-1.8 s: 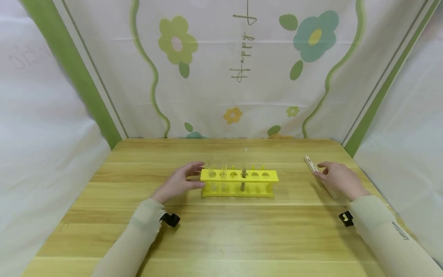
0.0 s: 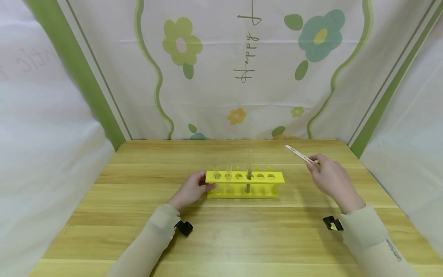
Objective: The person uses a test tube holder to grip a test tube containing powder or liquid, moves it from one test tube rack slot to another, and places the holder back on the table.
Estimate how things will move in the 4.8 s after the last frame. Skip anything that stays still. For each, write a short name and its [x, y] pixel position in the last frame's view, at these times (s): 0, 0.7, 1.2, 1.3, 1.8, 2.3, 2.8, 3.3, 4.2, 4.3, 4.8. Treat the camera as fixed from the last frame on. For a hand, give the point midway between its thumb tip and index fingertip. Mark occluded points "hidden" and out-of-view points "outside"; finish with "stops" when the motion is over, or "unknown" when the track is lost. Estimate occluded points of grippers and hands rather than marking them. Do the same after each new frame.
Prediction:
wooden test tube holder: [306, 158] [288, 170] [280, 169] [278, 166] [270, 161] [266, 161] [265, 165] [263, 170] [262, 178] stops
right hand: [310, 162] [294, 183] [290, 183] [290, 180] [285, 172] [279, 171] [276, 174] [272, 180] [266, 180] [266, 180] [267, 183]

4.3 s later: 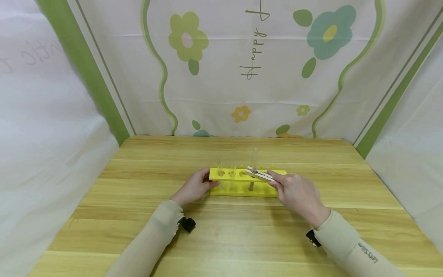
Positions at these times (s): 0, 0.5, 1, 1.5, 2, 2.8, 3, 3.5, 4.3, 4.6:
wooden test tube holder: [267, 177] [267, 177] [269, 178] [269, 177] [270, 174] [273, 165] [273, 161] [276, 151] [285, 140] [288, 138]
glass test tube with brown powder: [253, 174] [253, 174] [255, 174] [255, 174] [255, 172] [257, 163] [258, 159] [261, 151] [269, 140] [271, 138]
right hand: [270, 179] [271, 182] [274, 183] [274, 181] [275, 178] [278, 170] [280, 166] [284, 156] [296, 145] [298, 143]

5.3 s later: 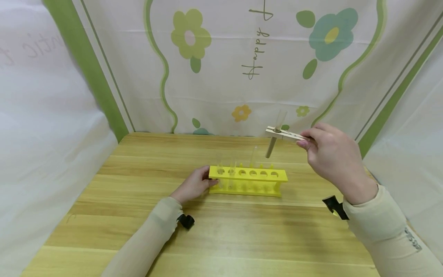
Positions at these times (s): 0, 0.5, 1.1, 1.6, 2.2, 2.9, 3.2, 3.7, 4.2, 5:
wooden test tube holder: [292, 135] [291, 138] [289, 143] [287, 149] [284, 154] [281, 160] [280, 162] [278, 166] [276, 169] [276, 170]
glass test tube with brown powder: [276, 135] [274, 137] [274, 143] [272, 149] [270, 153] [268, 159] [266, 162] [265, 166] [264, 169] [264, 171]
right hand: [302, 142] [300, 145] [298, 148] [295, 152] [292, 156] [288, 162] [287, 165] [285, 169] [284, 172] [283, 173]

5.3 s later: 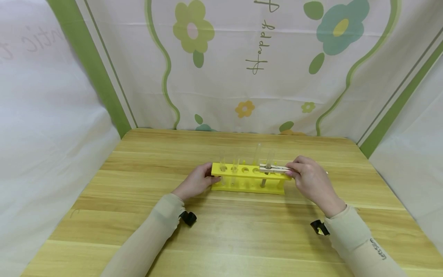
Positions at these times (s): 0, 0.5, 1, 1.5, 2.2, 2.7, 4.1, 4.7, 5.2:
wooden test tube holder: [280, 168] [279, 167] [282, 163] [286, 154] [300, 134] [314, 123] [339, 138] [336, 154] [332, 164]
right hand: [287, 171] [288, 169] [291, 165] [295, 155] [311, 136] [322, 127] [342, 142] [341, 161] [337, 177]

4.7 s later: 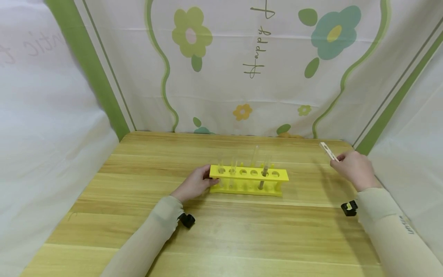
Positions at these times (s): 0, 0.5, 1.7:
wooden test tube holder: [332, 155] [328, 165] [323, 169]
right hand: [336, 163] [333, 178] [326, 177]

